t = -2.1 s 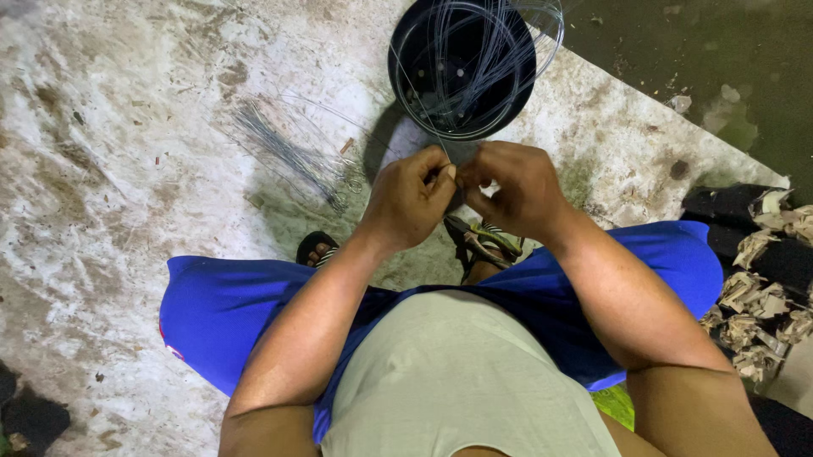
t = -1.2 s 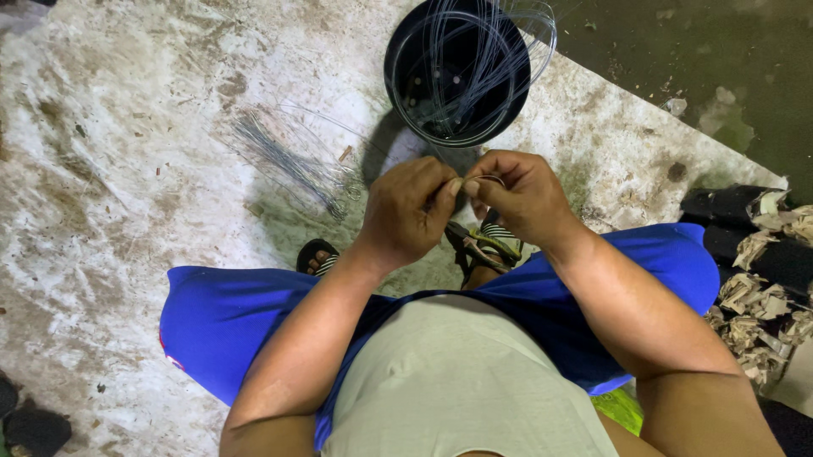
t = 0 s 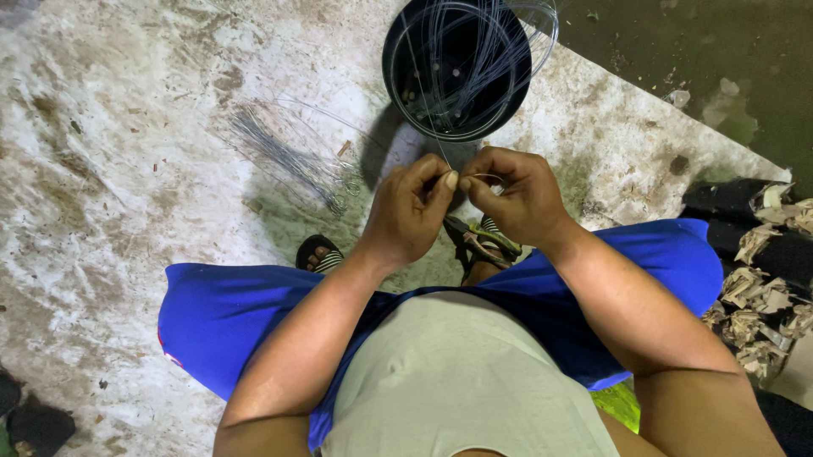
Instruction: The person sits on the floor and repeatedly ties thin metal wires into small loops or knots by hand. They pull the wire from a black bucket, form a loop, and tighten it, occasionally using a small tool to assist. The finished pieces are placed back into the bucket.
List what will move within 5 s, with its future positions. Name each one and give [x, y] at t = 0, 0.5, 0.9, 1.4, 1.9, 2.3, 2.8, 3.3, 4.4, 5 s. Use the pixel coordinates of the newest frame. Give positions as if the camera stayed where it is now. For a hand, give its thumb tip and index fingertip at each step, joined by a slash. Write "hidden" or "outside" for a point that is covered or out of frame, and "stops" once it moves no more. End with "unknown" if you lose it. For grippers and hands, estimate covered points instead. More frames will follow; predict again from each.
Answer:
thin twisted metal wire piece: [459, 178] [449, 176] [462, 185] [444, 146] [437, 133] [443, 134] [429, 131] [410, 110] [438, 113] [458, 107]
left hand: [452, 177]/[445, 194] [444, 183]/[439, 145] [460, 186]/[459, 178] [436, 153]/[440, 150] [423, 144]/[435, 139] [430, 145]/[442, 142] [420, 142]/[423, 134] [401, 120]/[407, 112] [430, 121]/[436, 122] [457, 126]/[444, 107]
right hand: [464, 185]/[465, 186] [455, 189]/[472, 184] [474, 191]/[474, 185] [557, 18]/[561, 18] outside outside outside outside [451, 111]/[450, 108] [472, 96]/[471, 100]

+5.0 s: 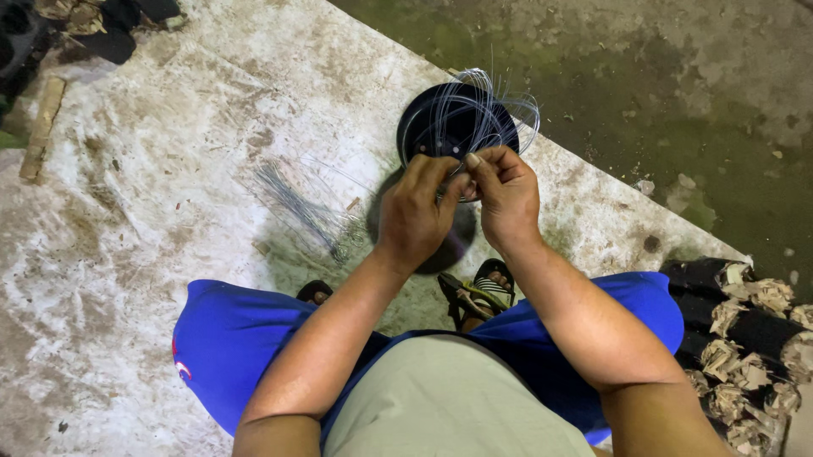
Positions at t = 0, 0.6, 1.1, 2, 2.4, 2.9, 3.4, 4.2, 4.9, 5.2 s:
thin twisted metal wire piece: [462, 165] [454, 174] [452, 179] [455, 189] [450, 185] [441, 185] [466, 219] [448, 187] [461, 217] [445, 194]
left hand: [462, 179]/[452, 163] [444, 185]/[443, 174] [442, 190]/[440, 181] [446, 200]/[445, 195] [441, 191]/[447, 189] [438, 186]/[432, 182] [458, 228]/[458, 222] [440, 191]/[441, 183] [454, 225]/[455, 217] [436, 200]/[438, 188]
right hand: [473, 159]/[473, 162] [465, 175]/[463, 172] [481, 179]/[474, 175] [472, 188]/[470, 184] [463, 188]/[464, 184] [445, 203]/[447, 192] [475, 210]/[474, 208] [459, 204]/[456, 194] [463, 213]/[461, 214] [455, 207]/[448, 205]

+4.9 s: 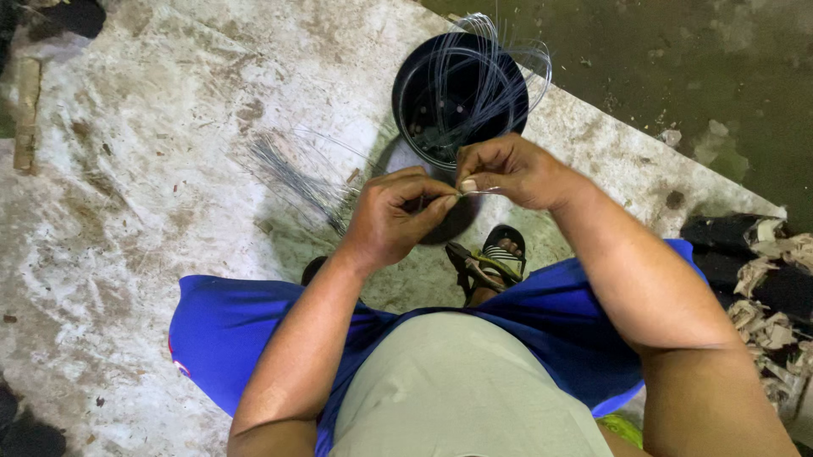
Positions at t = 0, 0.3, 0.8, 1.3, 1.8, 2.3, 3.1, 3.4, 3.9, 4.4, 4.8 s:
thin twisted metal wire piece: [461, 193] [444, 168] [439, 163] [452, 197] [441, 178] [443, 182] [442, 180] [446, 182] [448, 188] [461, 201] [447, 175]
left hand: [453, 203]/[454, 195] [432, 178]/[434, 165] [431, 172]/[429, 164] [445, 209]/[443, 201] [432, 184]/[431, 178] [438, 190]/[436, 185] [436, 186]/[438, 187] [440, 185]/[440, 190] [443, 193]/[440, 195] [453, 211]/[452, 200] [438, 184]/[435, 181]
right hand: [464, 187]/[462, 188] [456, 181]/[448, 179] [453, 178]/[452, 171] [465, 190]/[459, 188] [467, 181]/[463, 162] [452, 187]/[452, 177] [455, 201]/[457, 178] [450, 191]/[455, 177] [457, 191]/[458, 185] [464, 196]/[463, 202] [460, 187]/[462, 171]

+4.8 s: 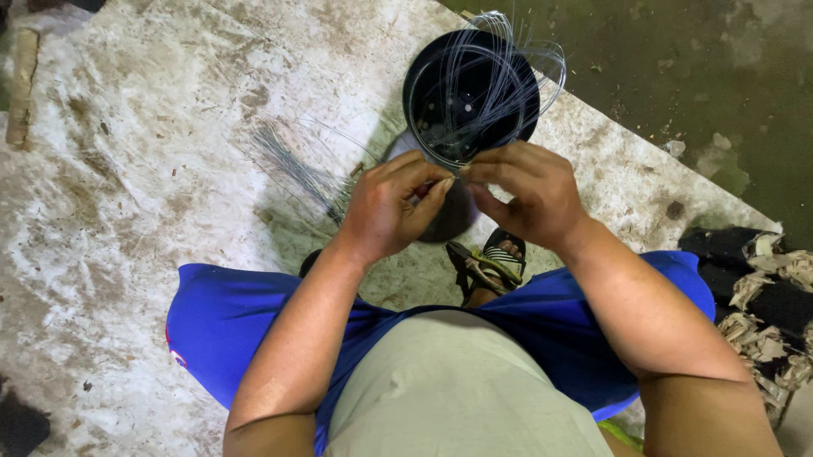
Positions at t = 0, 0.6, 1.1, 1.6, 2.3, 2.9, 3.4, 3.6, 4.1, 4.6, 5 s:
thin twisted metal wire piece: [457, 175] [458, 187] [467, 201] [459, 200] [462, 165] [448, 149] [440, 129] [439, 134] [434, 127] [395, 108] [400, 113]
pliers with yellow-green handles: [479, 264] [479, 264] [479, 264] [479, 264] [479, 264] [479, 264] [479, 264] [462, 265] [461, 264] [414, 204] [432, 188]
left hand: [447, 185]/[445, 181] [452, 195]/[449, 187] [462, 212]/[456, 201] [454, 211]/[454, 201] [464, 191]/[445, 157] [447, 170]/[449, 153] [434, 157]/[430, 137] [428, 161]/[427, 142] [414, 157]/[415, 139] [381, 138]/[379, 119] [386, 143]/[382, 130]
right hand: [469, 188]/[472, 172] [464, 190]/[470, 183] [476, 209]/[473, 204] [470, 208]/[470, 198] [474, 165]/[468, 164] [449, 217]/[456, 206] [467, 288]/[486, 250] [480, 285]/[485, 244] [474, 265]/[479, 246] [425, 212]/[429, 214] [449, 215]/[438, 199]

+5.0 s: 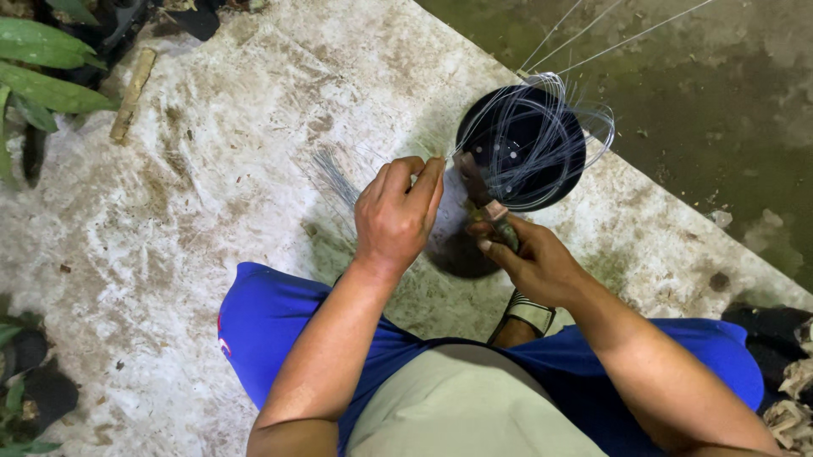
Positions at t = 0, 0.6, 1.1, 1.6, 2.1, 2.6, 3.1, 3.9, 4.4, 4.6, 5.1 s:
thin twisted metal wire piece: [456, 146] [460, 154] [459, 157] [458, 159] [457, 162] [457, 164] [458, 164] [460, 165] stops
left hand: [439, 171]/[437, 159] [448, 179]/[448, 164] [448, 180]/[446, 170] [449, 179]/[445, 172] [448, 180]/[447, 170] [448, 181]/[445, 177] [447, 181]/[446, 180] [448, 179]/[452, 180] [448, 181]/[455, 184] stops
right hand: [485, 249]/[475, 233] [483, 249]/[487, 236] [487, 244]/[493, 237] [486, 244]/[491, 238] [485, 246]/[481, 233] [484, 245]/[481, 221] [487, 242]/[489, 224] [486, 243]/[484, 221] [485, 244]/[483, 219] [488, 241]/[486, 221] [487, 249]/[485, 236]

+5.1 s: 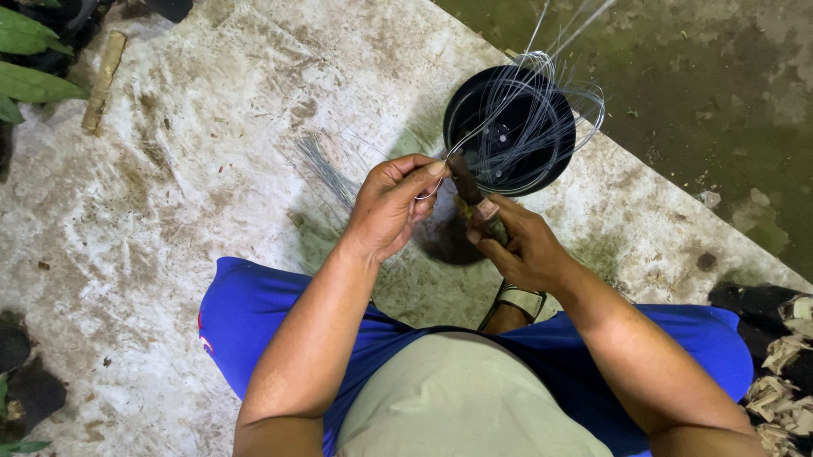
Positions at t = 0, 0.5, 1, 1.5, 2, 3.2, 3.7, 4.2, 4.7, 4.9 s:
thin twisted metal wire piece: [451, 152] [449, 151] [442, 141] [438, 142] [471, 179] [474, 185] hidden hidden hidden hidden
pliers with yellow-green handles: [483, 206] [481, 203] [469, 255] [483, 295] stops
left hand: [437, 168]/[445, 174] [433, 167]/[443, 167] [427, 156]/[447, 149] [434, 158]/[436, 158] [459, 195]/[458, 183] [476, 196]/[468, 209] [415, 175]/[396, 179] [432, 186]/[413, 174] [442, 193]/[422, 187] [445, 196]/[424, 189]
right hand: [475, 238]/[473, 225] [474, 230]/[473, 207] [468, 271]/[475, 259] [497, 306]/[500, 296] [491, 168]/[474, 164] [475, 171]/[471, 172] [373, 194]/[374, 189] [496, 100]/[499, 88] [512, 72]/[501, 56] [513, 63]/[501, 54]

